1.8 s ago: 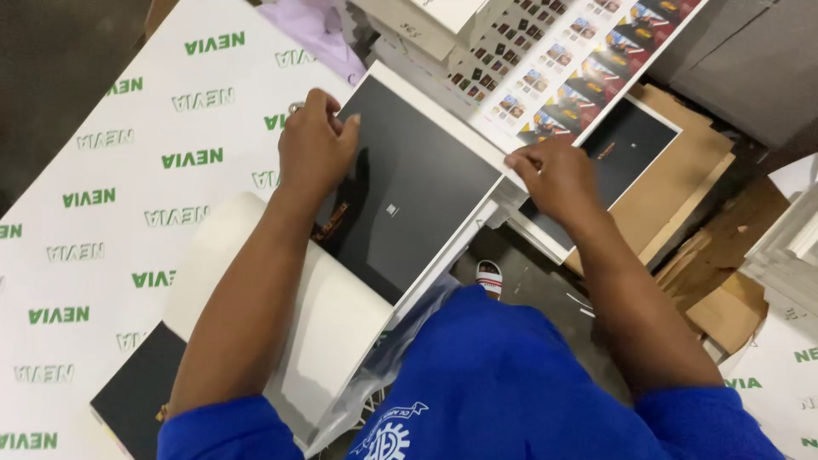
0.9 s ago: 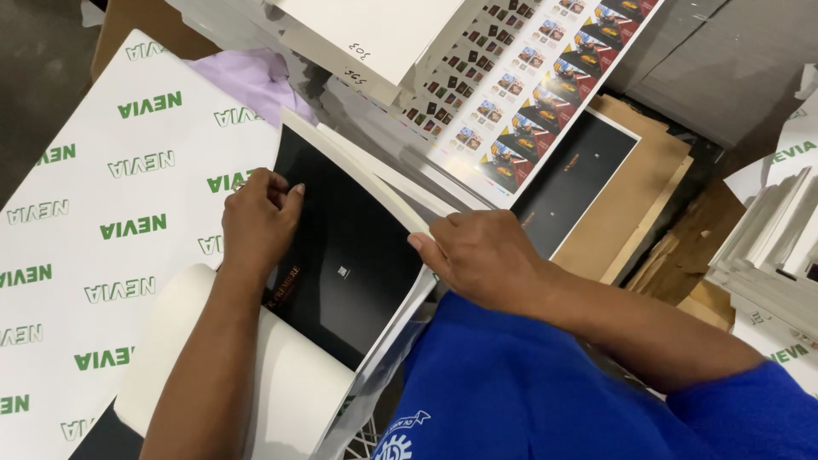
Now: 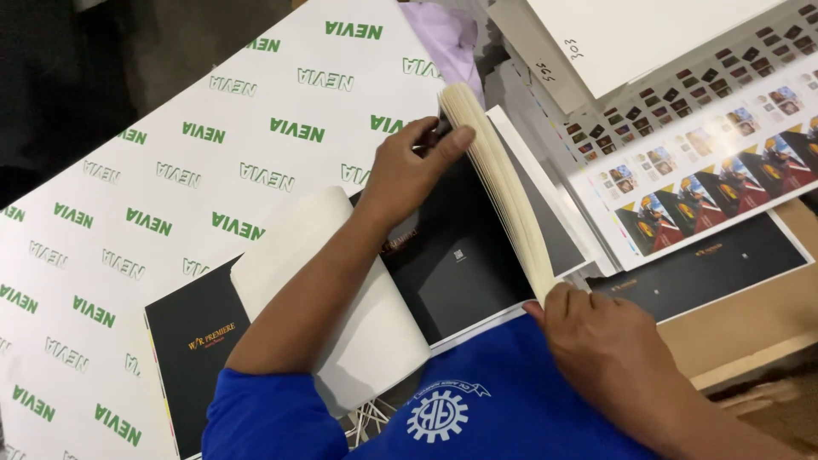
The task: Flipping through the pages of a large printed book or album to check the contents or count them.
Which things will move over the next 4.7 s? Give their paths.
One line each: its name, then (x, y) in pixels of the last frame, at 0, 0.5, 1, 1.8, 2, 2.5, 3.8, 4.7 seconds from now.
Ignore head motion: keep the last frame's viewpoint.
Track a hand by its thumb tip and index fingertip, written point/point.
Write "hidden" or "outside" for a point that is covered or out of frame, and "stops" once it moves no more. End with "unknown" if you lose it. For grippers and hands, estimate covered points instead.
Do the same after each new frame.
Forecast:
thick stack of black printed sheets: (364, 275) (374, 270) (374, 270) (380, 268) (380, 269) (372, 275) stops
left hand: (466, 140)/(437, 126) (477, 159)/(439, 123) (476, 159)/(442, 124) (479, 147)/(455, 156) (478, 147)/(454, 156) (473, 147)/(452, 148) (470, 148)/(449, 153) (470, 146)/(447, 158)
right hand: (532, 309)/(569, 315) (529, 324)/(569, 315) (538, 317)/(574, 311) (537, 317)/(576, 303) (540, 315)/(577, 301) (542, 319)/(580, 320) (542, 317)/(576, 300) (540, 319)/(575, 294)

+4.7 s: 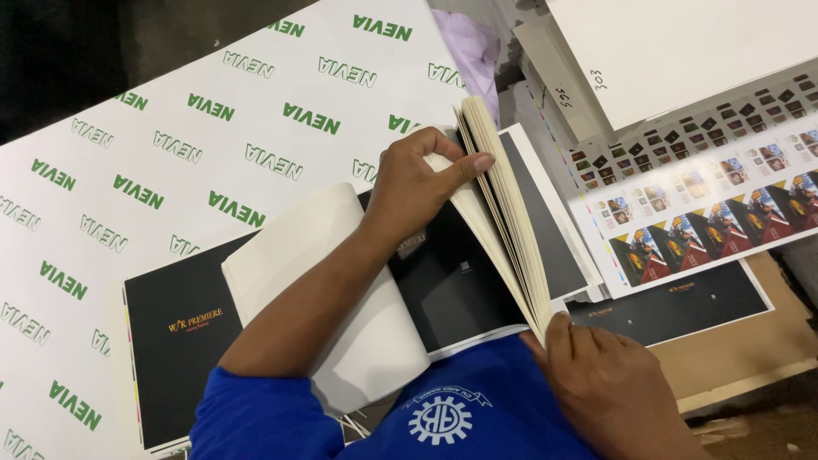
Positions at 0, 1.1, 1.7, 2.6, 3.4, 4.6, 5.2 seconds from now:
left hand: (485, 163)/(458, 171) (483, 156)/(452, 166) (483, 160)/(451, 167) (486, 159)/(451, 165) (475, 162)/(445, 123) (484, 164)/(454, 163) (485, 167)/(450, 167)

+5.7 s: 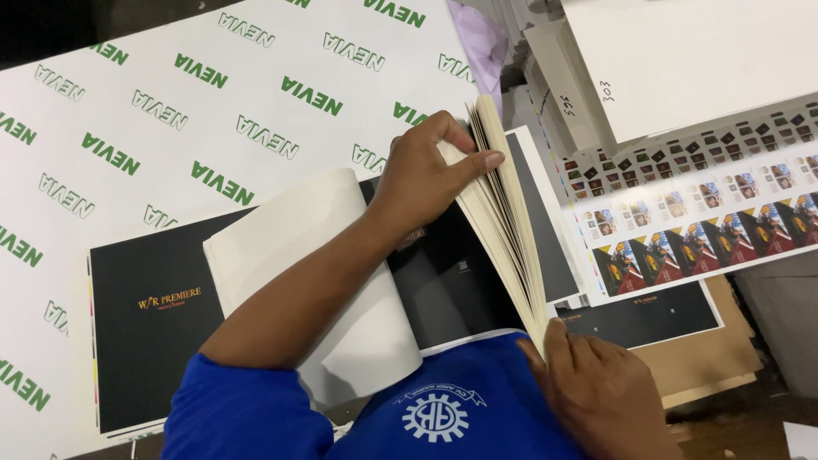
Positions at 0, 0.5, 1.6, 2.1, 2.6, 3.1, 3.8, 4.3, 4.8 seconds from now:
thick stack of black printed sheets: (364, 279) (359, 280) (354, 285) (356, 284) (354, 285) (353, 288) (382, 275) (363, 284) (324, 270)
left hand: (498, 160)/(467, 157) (481, 162)/(467, 97) (493, 163)/(463, 158) (467, 159)/(462, 157) (488, 161)/(458, 155) (487, 165)/(460, 154) (461, 155)/(460, 148) (760, 60)/(676, 46) (133, 209)/(74, 179)
right hand: (529, 341)/(559, 324) (533, 340)/(561, 326) (525, 345)/(552, 326) (523, 344)/(551, 323) (519, 345)/(550, 323) (520, 348)/(552, 326) (675, 348)/(587, 241) (578, 252)/(552, 198) (546, 246)/(539, 224)

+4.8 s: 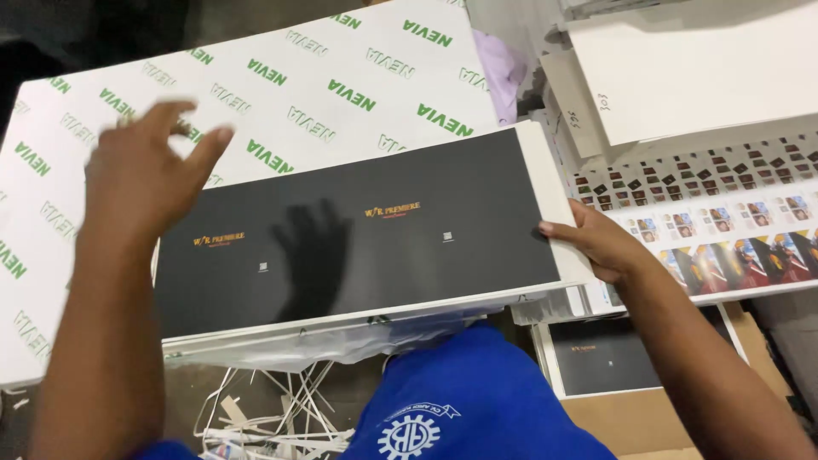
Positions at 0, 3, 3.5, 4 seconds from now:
thick stack of black printed sheets: (351, 240) (421, 239) (514, 210) outside
right hand: (551, 225)/(545, 213) (811, 314)/(731, 262) outside outside

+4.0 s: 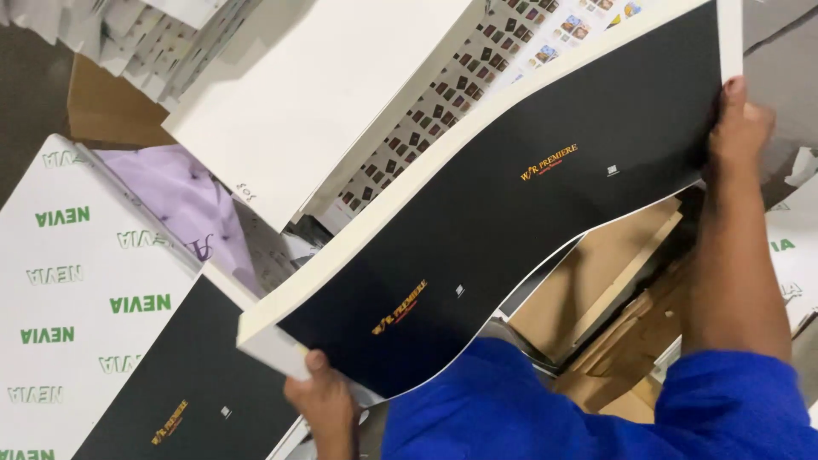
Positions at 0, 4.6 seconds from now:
thick stack of black printed sheets: (479, 224) (417, 78)
left hand: (314, 351)/(328, 364) (447, 238)/(447, 224)

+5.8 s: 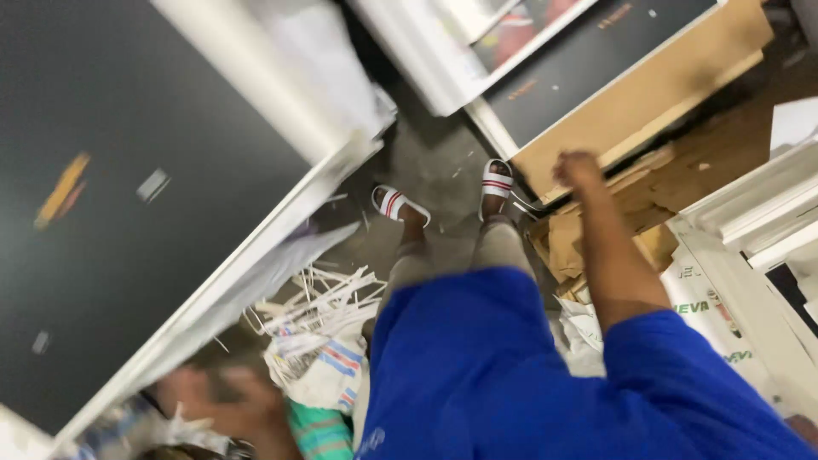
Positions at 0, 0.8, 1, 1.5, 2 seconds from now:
thin stack of black printed sheets: (582, 61) (519, 38) (526, 46) (469, 131) (484, 111)
left hand: (238, 380)/(192, 375) (434, 208)/(421, 202) (449, 137)/(415, 154) (365, 167)/(343, 188) (326, 190)/(321, 204)
right hand: (563, 155)/(557, 161) (475, 129)/(468, 148) (474, 134)/(467, 148) (477, 185)/(468, 204) (539, 81)/(547, 95)

